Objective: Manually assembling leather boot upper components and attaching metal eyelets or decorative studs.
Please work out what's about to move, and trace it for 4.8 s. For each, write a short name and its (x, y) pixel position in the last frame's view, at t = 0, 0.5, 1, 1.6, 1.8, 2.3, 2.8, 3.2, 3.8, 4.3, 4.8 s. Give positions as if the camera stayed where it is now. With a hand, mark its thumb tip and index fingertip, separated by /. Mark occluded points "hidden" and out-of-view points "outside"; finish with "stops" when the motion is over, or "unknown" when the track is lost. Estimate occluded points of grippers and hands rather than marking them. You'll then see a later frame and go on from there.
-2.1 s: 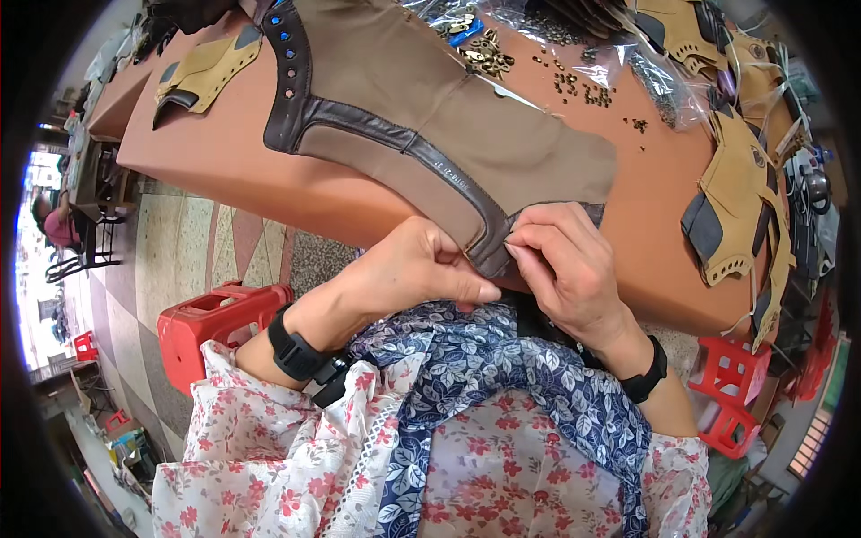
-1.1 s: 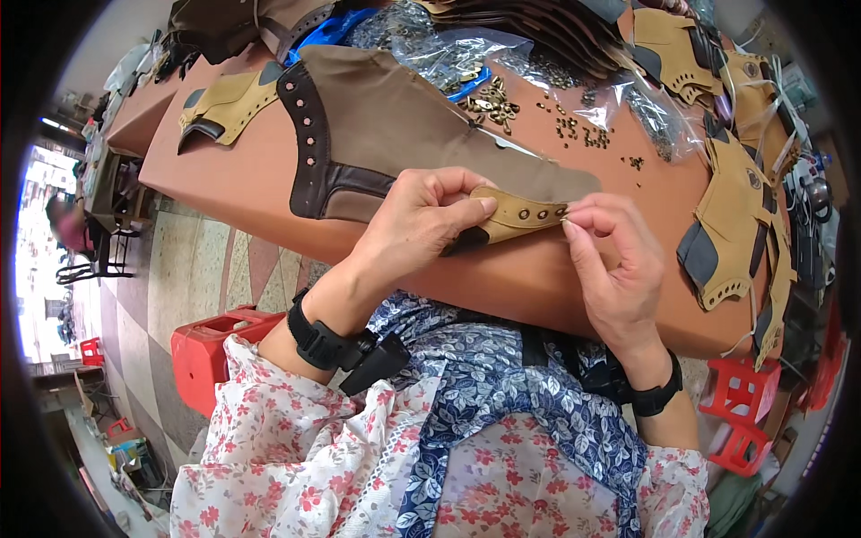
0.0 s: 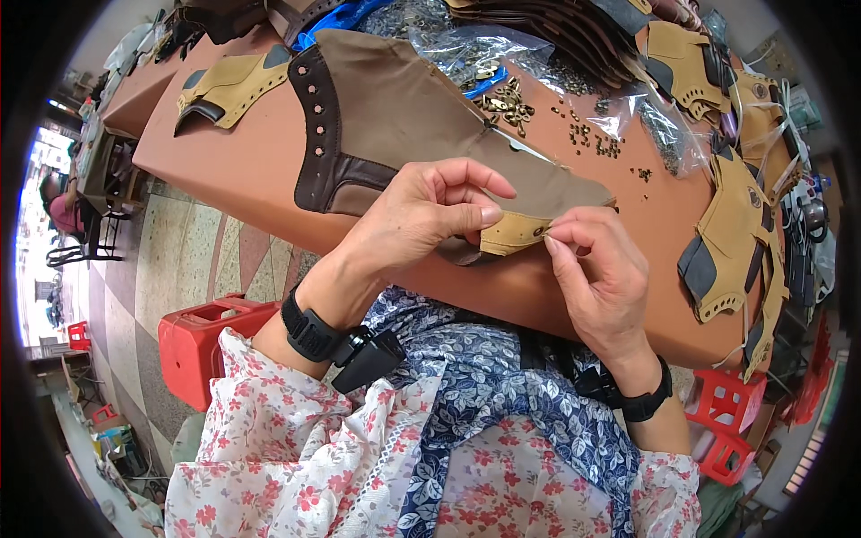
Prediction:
tan leather boot upper with brown lining: (424, 134) (427, 133) (448, 157) (457, 158) (458, 161) (451, 162) (454, 167) (454, 164) (454, 157) (447, 138) (436, 132)
left hand: (502, 211)/(509, 193) (503, 223)/(511, 206) (448, 261)/(481, 217) (462, 259)/(492, 230) (470, 287)/(495, 271) (467, 301)/(496, 289) (467, 307)/(502, 288) (467, 302)/(497, 282) (489, 263)/(503, 242) (487, 227)/(497, 217) (491, 236)/(505, 208)
right hand: (554, 243)/(559, 235) (544, 249)/(547, 242) (561, 281)/(564, 276) (554, 281)/(559, 276) (548, 294)/(553, 289) (541, 299)/(546, 292) (532, 310)/(536, 302) (545, 295)/(547, 288) (555, 291)/(560, 283) (565, 255)/(566, 249) (563, 239)/(565, 236)

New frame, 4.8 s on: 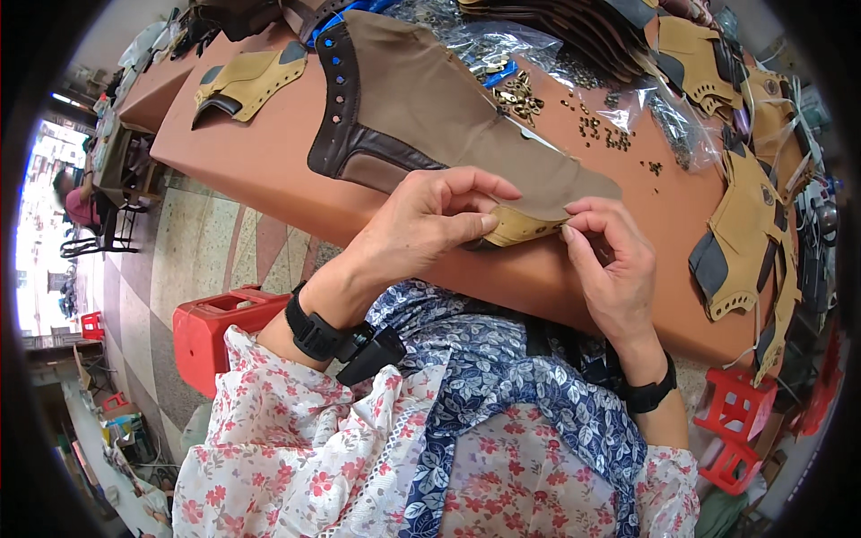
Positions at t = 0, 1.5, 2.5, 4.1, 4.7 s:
tan leather boot upper with brown lining: (447, 124) (140, 95) (240, 70) stops
tan leather boot upper with brown lining: (697, 58) (697, 58) (697, 58) (720, 32) (532, 226)
left hand: (500, 225)/(515, 198) (151, 130)/(134, 124) (246, 131)/(222, 110) (292, 135)/(293, 126) (404, 99)/(456, 94)
right hand: (572, 230)/(574, 226) (648, 276)/(645, 272) (744, 126)/(738, 129) (761, 54)/(758, 53) (708, 274)/(713, 264)

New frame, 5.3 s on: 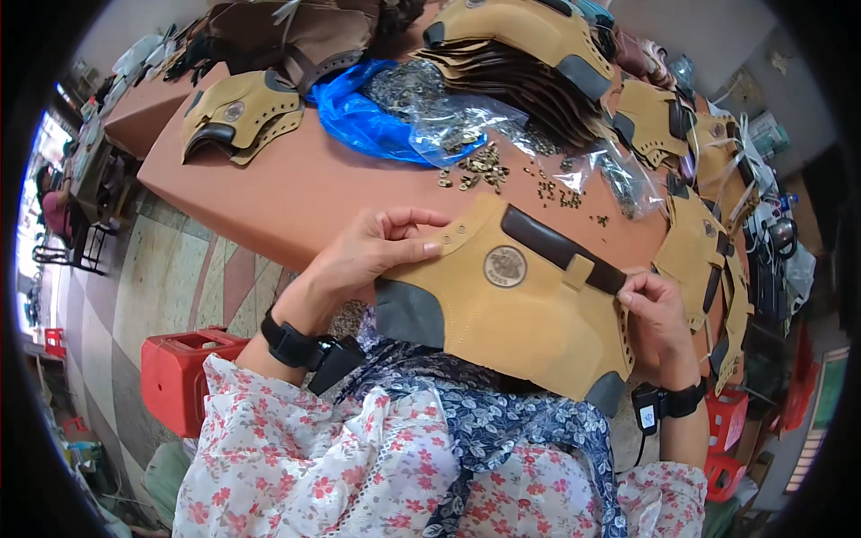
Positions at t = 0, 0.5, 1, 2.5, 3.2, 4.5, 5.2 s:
tan leather boot upper with brown lining: (511, 303) (500, 271) (466, 281) (465, 196) (475, 194) (476, 204) (475, 204)
left hand: (433, 248)/(442, 227) (338, 216)/(350, 204) (344, 225)/(352, 208) (467, 275)/(469, 280) (478, 282)/(474, 274) (478, 284)/(478, 273) (479, 285)/(471, 276)
right hand: (622, 295)/(622, 294) (638, 325)/(649, 319) (561, 369)/(564, 361) (544, 317)/(545, 310) (505, 296)/(507, 286) (503, 309)/(501, 291) (565, 270)/(566, 258)

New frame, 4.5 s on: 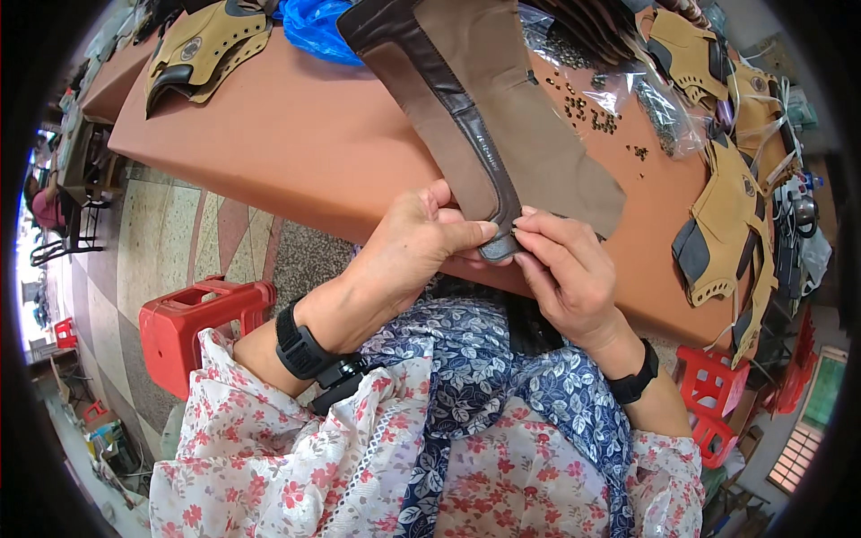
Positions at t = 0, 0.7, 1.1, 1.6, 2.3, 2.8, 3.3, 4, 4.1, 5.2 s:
tan leather boot upper with brown lining: (491, 121) (492, 121) (496, 109) (491, 103) stops
right hand: (524, 254)/(523, 232) (603, 212)/(605, 197) (650, 181)/(651, 178) (643, 181)/(647, 181) (643, 177)/(646, 175) (643, 175)/(645, 175) (642, 172)/(643, 168) (642, 171)/(642, 167) (641, 170)/(642, 168) (643, 180)/(646, 180)

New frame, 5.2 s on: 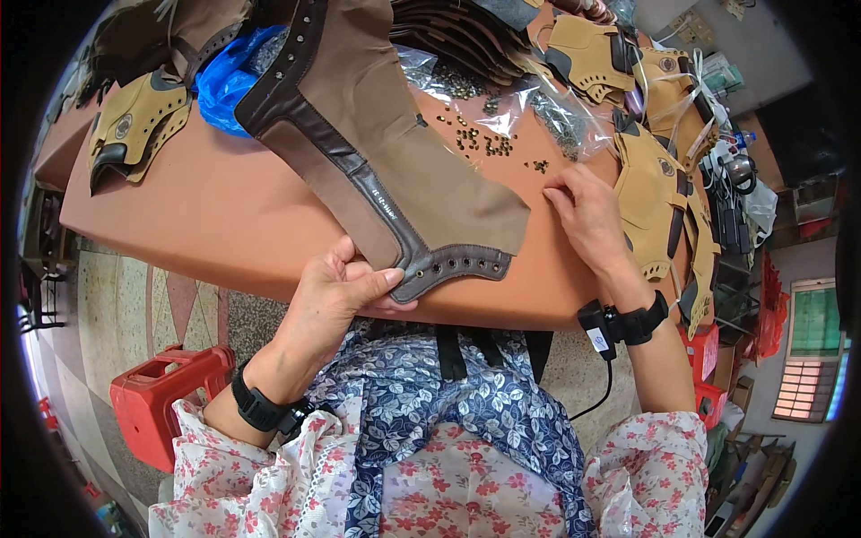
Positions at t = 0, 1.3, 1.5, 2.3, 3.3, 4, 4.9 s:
small brass rivet: (543, 188) (516, 217) (434, 278) (422, 281) hidden hidden hidden
right hand: (551, 190)/(555, 189) (523, 228)/(524, 222) (454, 292)/(448, 281) (440, 285)/(435, 276) (430, 302)/(423, 284) (429, 300)/(423, 281) (439, 292)/(433, 271)

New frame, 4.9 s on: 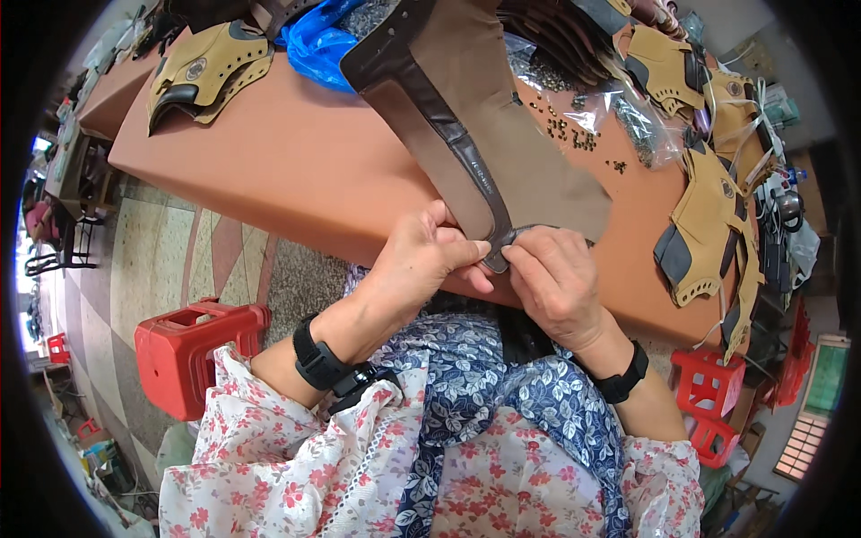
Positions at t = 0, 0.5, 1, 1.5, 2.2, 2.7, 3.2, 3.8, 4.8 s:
tan leather boot upper with brown lining: (482, 134) (482, 123) (496, 112) (507, 215) (503, 221) (438, 212) (410, 206) stops
left hand: (487, 243)/(485, 223) (484, 232)/(486, 211) (382, 242)/(400, 220) (323, 218)/(333, 200) (468, 257)/(501, 233) (521, 279)/(535, 198) (513, 310)/(535, 220) (509, 314)/(533, 235) (516, 305)/(534, 234)
right hand: (515, 271)/(514, 248) (540, 260)/(541, 243) (659, 234)/(714, 178) (610, 262)/(604, 233) (693, 238)/(683, 223) (566, 275)/(563, 251) (637, 193)/(637, 190) (628, 188)/(628, 180) (618, 186)/(624, 184)

